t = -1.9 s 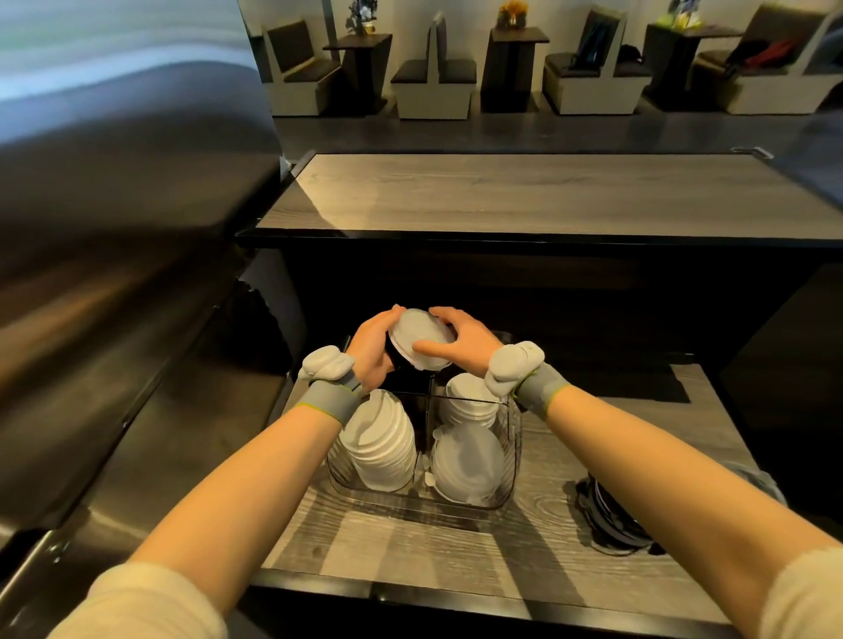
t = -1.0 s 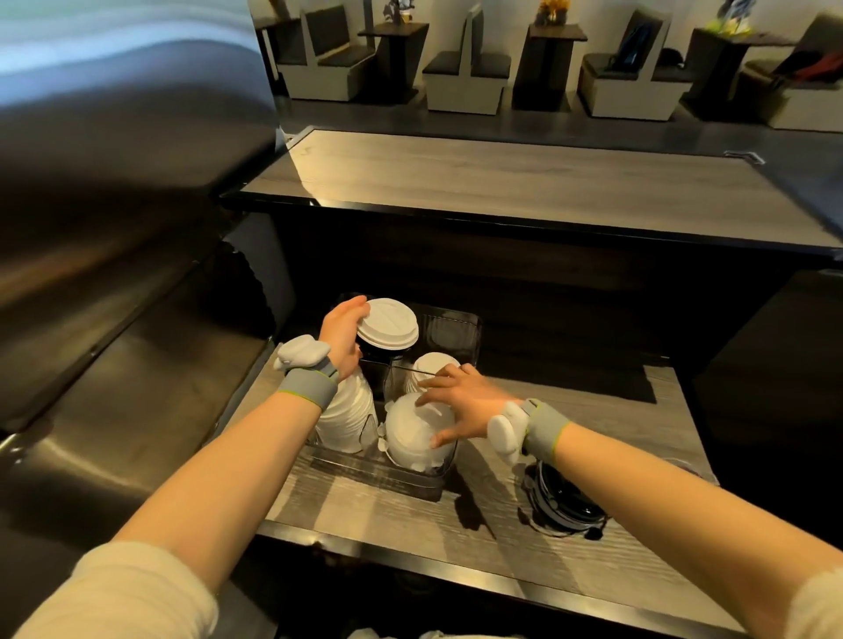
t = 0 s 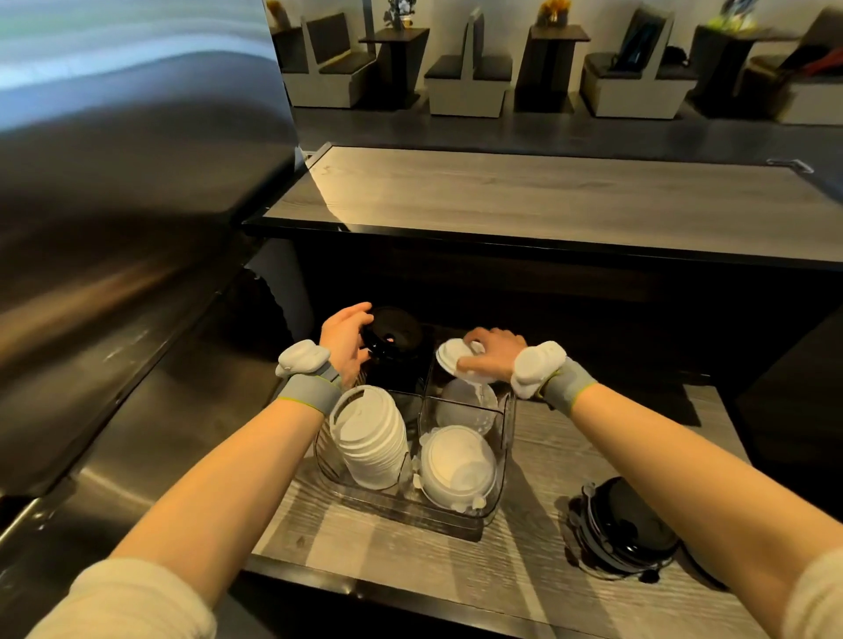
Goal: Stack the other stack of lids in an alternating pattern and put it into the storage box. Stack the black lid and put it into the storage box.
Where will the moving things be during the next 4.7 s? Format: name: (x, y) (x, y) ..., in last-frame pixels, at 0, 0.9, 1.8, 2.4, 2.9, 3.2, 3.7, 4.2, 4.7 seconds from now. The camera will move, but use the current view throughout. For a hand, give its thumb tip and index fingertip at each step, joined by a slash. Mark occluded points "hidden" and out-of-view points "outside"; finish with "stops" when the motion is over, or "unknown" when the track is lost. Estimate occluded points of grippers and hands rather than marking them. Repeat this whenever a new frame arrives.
small stack of cup lids with black base lid: (393, 335) (387, 360) hidden hidden hidden hidden hidden hidden hidden
stack of mixed black and white lids: (622, 530) (622, 530) (622, 530) (615, 520) (603, 458) (605, 401) (531, 338) (423, 313) (360, 321)
white cup lid: (462, 358) hidden hidden (477, 394) (477, 394) (477, 394) hidden hidden hidden
black cup lid: hidden hidden hidden hidden hidden hidden hidden (433, 275) (376, 258)
left hand: (370, 321)/(374, 306) (345, 312)/(346, 306) (570, 402)/(575, 415) (581, 477)/(581, 523) (592, 420)/(618, 452) (580, 360)/(614, 384) (509, 297)/(533, 307) (386, 283)/(429, 293) (339, 293)/(371, 301)
right hand: (458, 365)/(467, 341) (377, 374)/(393, 336) (593, 406)/(606, 428) (616, 502)/(609, 478) (598, 438)/(593, 450) (602, 371)/(598, 383) (525, 306)/(517, 292) (429, 266)/(430, 249) (384, 261)/(380, 251)

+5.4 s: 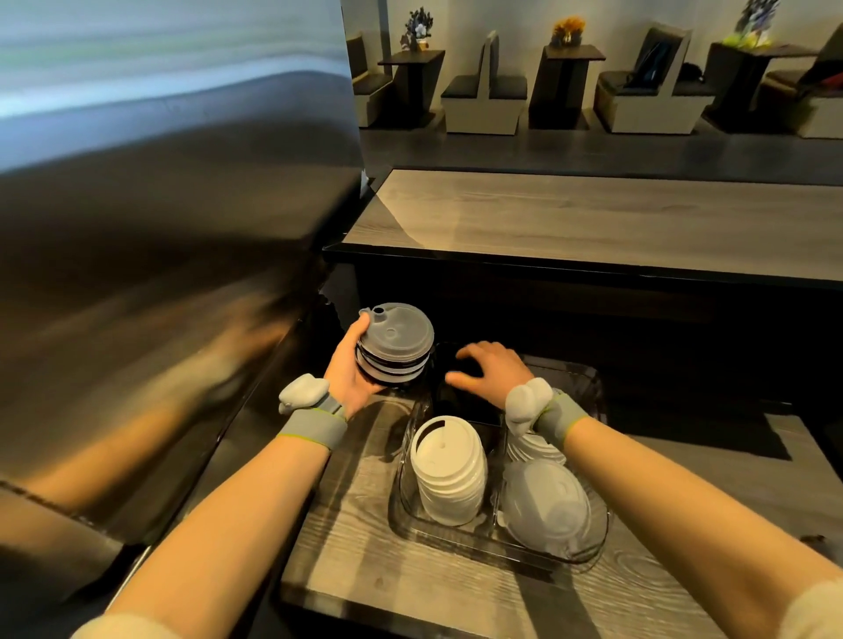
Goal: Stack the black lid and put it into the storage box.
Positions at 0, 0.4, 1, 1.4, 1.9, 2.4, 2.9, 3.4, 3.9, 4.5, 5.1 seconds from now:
stack of mixed black and white lids: (395, 344) (412, 348) (387, 345) (400, 346) (460, 344) (457, 359) (416, 350) (401, 354) (413, 359) (389, 355) (458, 364)
translucent cup lid: (396, 331) (415, 330) (463, 352) (480, 400) (540, 488) (542, 491) (542, 491) (542, 491) hidden hidden hidden
black cup lid: hidden hidden hidden hidden hidden (452, 340) (478, 323) (464, 390) hidden hidden hidden
black cup lid: hidden hidden hidden hidden hidden hidden hidden hidden (435, 336) (462, 382) hidden
white cup lid: hidden hidden hidden hidden hidden hidden hidden hidden hidden (396, 341) (503, 336)
left hand: (371, 318)/(399, 324) (375, 316)/(421, 325) (364, 326)/(382, 326) (377, 323)/(397, 324) (430, 318)/(452, 320) (428, 326)/(449, 335) (393, 330)/(413, 330) (381, 332)/(403, 334) (399, 333)/(421, 331) (372, 337)/(383, 338) (445, 341)/(449, 331)
right hand: (447, 367)/(456, 344) (412, 344)/(423, 299) (461, 367)/(471, 342) (489, 420)/(484, 387) (555, 522)/(535, 468) (448, 360)/(457, 305) (473, 323)/(477, 305) (454, 385)/(461, 358) (428, 337)/(432, 322) (449, 398)/(462, 371) (499, 325)/(506, 316)

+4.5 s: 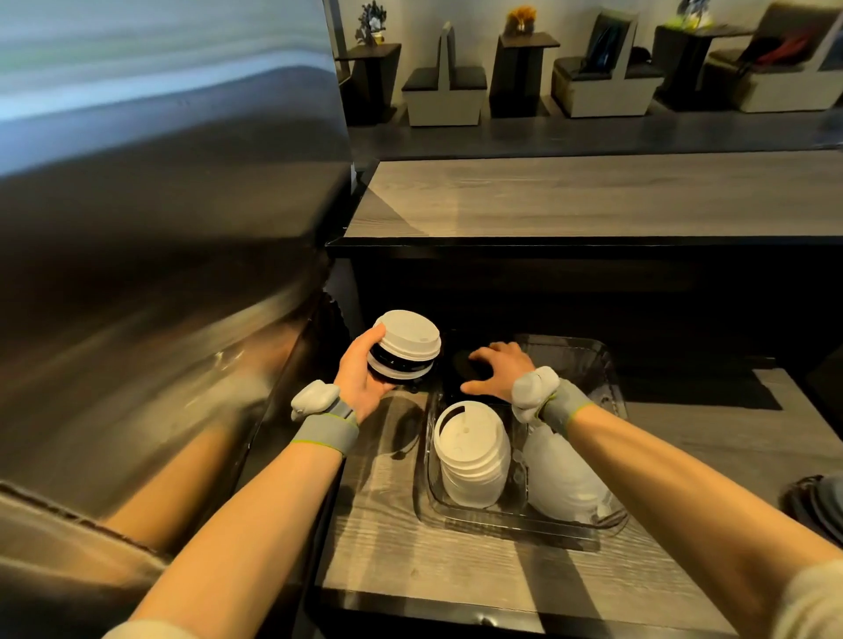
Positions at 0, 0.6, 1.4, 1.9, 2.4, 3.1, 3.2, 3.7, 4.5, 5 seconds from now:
stack of mixed black and white lids: (404, 347) (470, 348) (502, 354) (437, 350) (422, 347) (474, 365) (481, 372) (498, 382) (413, 363) (419, 363)
white cup lid: (408, 332) (519, 316) (567, 396) (567, 396) hidden hidden hidden hidden hidden hidden
black cup lid: hidden hidden (506, 342) (507, 321) hidden hidden hidden hidden hidden hidden
translucent cup lid: hidden hidden hidden (437, 345) (424, 343) (533, 364) (551, 404) (574, 468) stops
white cup lid: hidden hidden hidden hidden hidden (471, 360) (478, 367) (494, 377) (471, 383) (471, 437)
left hand: (383, 331)/(391, 331) (459, 327)/(459, 318) (485, 332)/(499, 329) (419, 343)/(421, 327) (399, 330)/(415, 323) (458, 360)/(463, 346) (463, 366)/(466, 355) (487, 372)/(476, 351) (399, 355)/(389, 339) (402, 352)/(392, 335)
right hand: (465, 384)/(472, 357) (512, 307)/(515, 297) (506, 357)/(500, 317) (493, 327)/(495, 313) (458, 332)/(458, 315) (523, 374)/(516, 346) (548, 416)/(535, 381) (558, 415)/(547, 388) (482, 408)/(475, 371) (468, 423)/(464, 392)

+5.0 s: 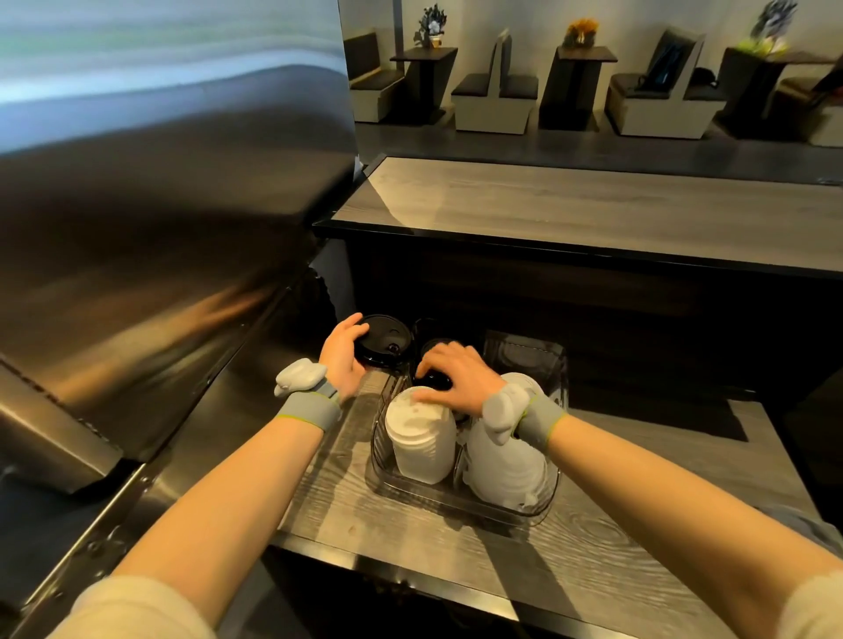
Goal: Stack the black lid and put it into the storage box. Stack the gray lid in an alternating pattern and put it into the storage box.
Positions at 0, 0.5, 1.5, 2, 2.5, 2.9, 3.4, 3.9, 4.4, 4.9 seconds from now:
stack of mixed black and white lids: (383, 341) (433, 331) hidden hidden hidden hidden hidden hidden hidden hidden
stack of mixed gray, black and white lids: (827, 546) (827, 546) (827, 546) (827, 546) (836, 531) (752, 451) (612, 349) (504, 326) (459, 329) (461, 333)
translucent cup lid: hidden hidden hidden hidden hidden hidden hidden (498, 299) (509, 436) (505, 446)
left hand: (366, 328)/(364, 313) (400, 310)/(396, 303) (580, 347)/(589, 345) (715, 478)/(699, 497) (759, 502)/(788, 535) (670, 405)/(700, 435) (554, 311)/(588, 329) (470, 306)/(487, 312) (435, 311)/(442, 317) (444, 313)/(447, 319)
right hand: (411, 397)/(417, 372) (424, 355)/(442, 303) (657, 386)/(658, 380) (806, 468)/(813, 499) (742, 483)/(738, 512) (694, 410)/(684, 421) (571, 320)/(564, 305) (493, 288)/(496, 273) (502, 452)/(488, 409) (478, 351)/(487, 326)

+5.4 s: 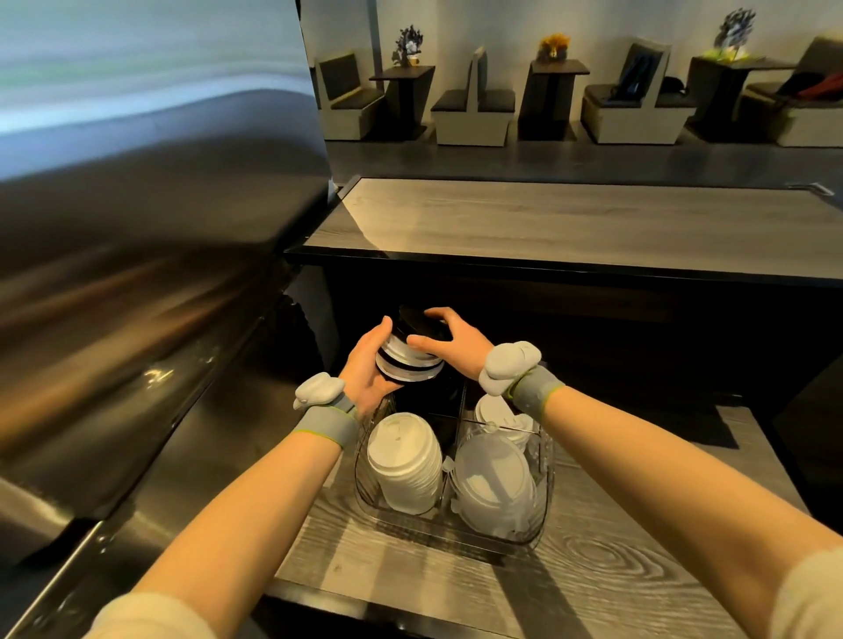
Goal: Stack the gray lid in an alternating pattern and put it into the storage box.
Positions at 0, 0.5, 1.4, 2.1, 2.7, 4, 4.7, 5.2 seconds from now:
stack of mixed gray, black and white lids: (411, 350) (374, 342) (417, 348) (420, 353) (397, 351) (424, 353) (436, 373) (419, 353)
black cup lid: (423, 324) (439, 339) hidden hidden hidden hidden hidden hidden
white cup lid: hidden (372, 327) (449, 321) (500, 410) (500, 410) (500, 410) hidden hidden
black cup lid: hidden hidden hidden (420, 343) (430, 321) hidden hidden hidden
translucent cup lid: hidden hidden hidden hidden (396, 347) (453, 339) (493, 468) (493, 468)
white cup lid: hidden hidden hidden hidden hidden (423, 352) (441, 374) (432, 347)
left hand: (391, 322)/(409, 332) (355, 328)/(361, 329) (403, 334)/(393, 322) (413, 337)/(401, 321) (381, 342)/(376, 326) (406, 344)/(403, 330) (424, 361)/(421, 347) (402, 334)/(410, 329)
right hand: (410, 337)/(424, 310) (427, 351)/(448, 319) (445, 318)/(456, 305) (457, 353)/(469, 342) (427, 327)/(437, 311) (446, 352)/(449, 328) (472, 411)/(485, 399) (424, 350)/(430, 328)

